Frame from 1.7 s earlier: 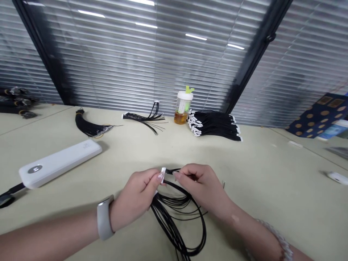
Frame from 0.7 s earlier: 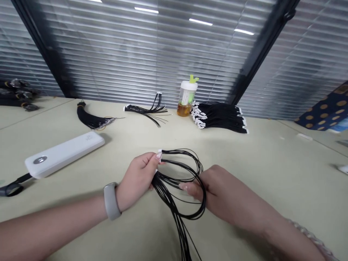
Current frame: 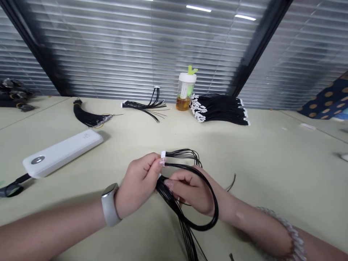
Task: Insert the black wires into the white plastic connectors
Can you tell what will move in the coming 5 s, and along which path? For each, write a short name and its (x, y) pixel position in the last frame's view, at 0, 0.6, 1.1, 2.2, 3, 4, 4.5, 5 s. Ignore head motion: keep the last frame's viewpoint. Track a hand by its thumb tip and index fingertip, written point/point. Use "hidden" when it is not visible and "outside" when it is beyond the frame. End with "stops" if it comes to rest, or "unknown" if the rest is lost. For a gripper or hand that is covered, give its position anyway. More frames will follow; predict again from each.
left hand: (163, 159)/(156, 176) (164, 160)/(157, 176) (165, 157)/(161, 173) (164, 151)/(163, 168) (170, 156)/(166, 173) (172, 158)/(165, 176) stops
right hand: (167, 184)/(181, 201) (169, 187)/(180, 203) (188, 189)/(190, 196) (180, 160)/(181, 164) (179, 165)/(178, 168) (180, 168)/(185, 174) (182, 166)/(186, 174) (176, 173)/(184, 180)

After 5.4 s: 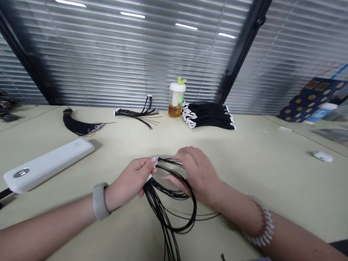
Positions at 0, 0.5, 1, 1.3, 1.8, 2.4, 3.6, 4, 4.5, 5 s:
black wire harness with white connectors: (166, 193) (165, 186) (166, 180) (167, 183) (169, 189) (169, 192) (164, 179) (164, 180) (168, 186) (169, 189)
left hand: (160, 157)/(155, 174) (154, 154)/(152, 170) (152, 153)/(152, 169) (154, 155)/(154, 171) (156, 160)/(155, 175) (157, 162)/(155, 177) (150, 154)/(150, 167) (150, 153)/(150, 167) (152, 156)/(153, 170) (155, 157)/(153, 173)
right hand: (167, 173)/(174, 163) (162, 188)/(176, 200) (197, 158)/(194, 161) (206, 136)/(202, 121) (173, 166)/(177, 173) (171, 167)/(178, 179) (174, 171)/(196, 180) (166, 181)/(169, 190) (159, 185)/(159, 202) (161, 189)/(164, 198)

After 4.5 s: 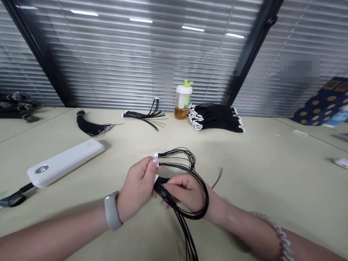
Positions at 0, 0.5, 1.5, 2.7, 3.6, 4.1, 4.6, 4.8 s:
black wire harness with white connectors: (174, 188) (176, 192) (177, 193) (176, 200) (176, 205) (174, 184) (175, 192) (175, 190)
left hand: (159, 159)/(160, 172) (162, 159)/(160, 174) (162, 159)/(161, 174) (166, 161)/(163, 178) (169, 165)/(165, 182) (160, 154)/(160, 171) (160, 156)/(161, 171) (160, 157)/(161, 171)
right hand: (165, 187)/(165, 204) (168, 192)/(170, 200) (204, 148)/(196, 136) (181, 175)/(178, 178) (181, 177)/(177, 178) (180, 175)/(202, 184) (168, 189)/(176, 200) (170, 189)/(174, 199)

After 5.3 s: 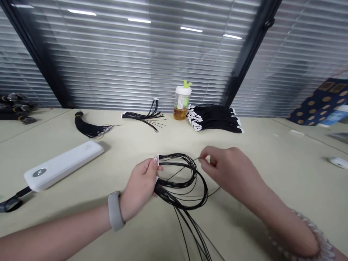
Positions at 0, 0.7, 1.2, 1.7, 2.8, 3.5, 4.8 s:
black wire harness with white connectors: (176, 186) (177, 196) (181, 204) (182, 205) (174, 186) (172, 182) (177, 198)
left hand: (160, 157)/(162, 172) (162, 163)/(163, 178) (167, 171)/(163, 189) (169, 174)/(164, 191) (158, 156)/(159, 170) (154, 153)/(157, 168) (163, 161)/(161, 178)
right hand: (207, 161)/(203, 163) (184, 167)/(187, 177) (177, 171)/(187, 184) (178, 173)/(189, 187) (186, 187)/(207, 201) (198, 193)/(192, 199) (189, 156)/(187, 154)

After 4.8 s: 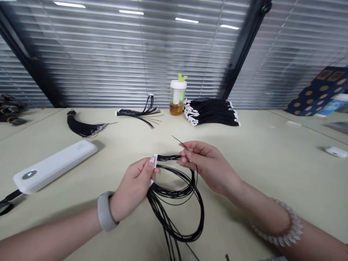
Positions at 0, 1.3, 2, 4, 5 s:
black wire harness with white connectors: (172, 194) (174, 204) (172, 206) (168, 184) (170, 183)
left hand: (156, 158)/(156, 175) (163, 167)/(159, 186) (165, 169)/(162, 186) (149, 155)/(153, 169) (152, 155)/(155, 168)
right hand: (183, 152)/(181, 149) (171, 174)/(174, 181) (179, 179)/(172, 182) unknown

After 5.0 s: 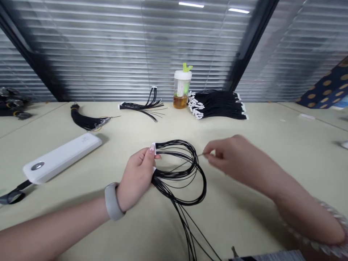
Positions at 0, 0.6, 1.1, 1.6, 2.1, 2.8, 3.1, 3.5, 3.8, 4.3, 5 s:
black wire harness with white connectors: (175, 176) (176, 185) (179, 190) (180, 190) (181, 194) (173, 174) (174, 173) (175, 177) (176, 176) (174, 171) (175, 184)
left hand: (156, 147)/(159, 161) (158, 151)/(160, 167) (163, 154)/(163, 170) (164, 158)/(163, 174) (168, 165)/(164, 182) (156, 146)/(157, 159) (154, 146)/(157, 160) (155, 148)/(158, 163) (157, 149)/(158, 165) (155, 145)/(157, 157) (159, 149)/(159, 167)
right hand: (209, 157)/(208, 163) (190, 148)/(188, 152) (184, 158)/(187, 164) (184, 162)/(189, 171) (176, 167)/(181, 176) (192, 175)/(216, 189) (172, 185)/(183, 201) (165, 183)/(174, 202) (176, 189)/(181, 198) (223, 152)/(215, 145) (194, 140)/(193, 127)

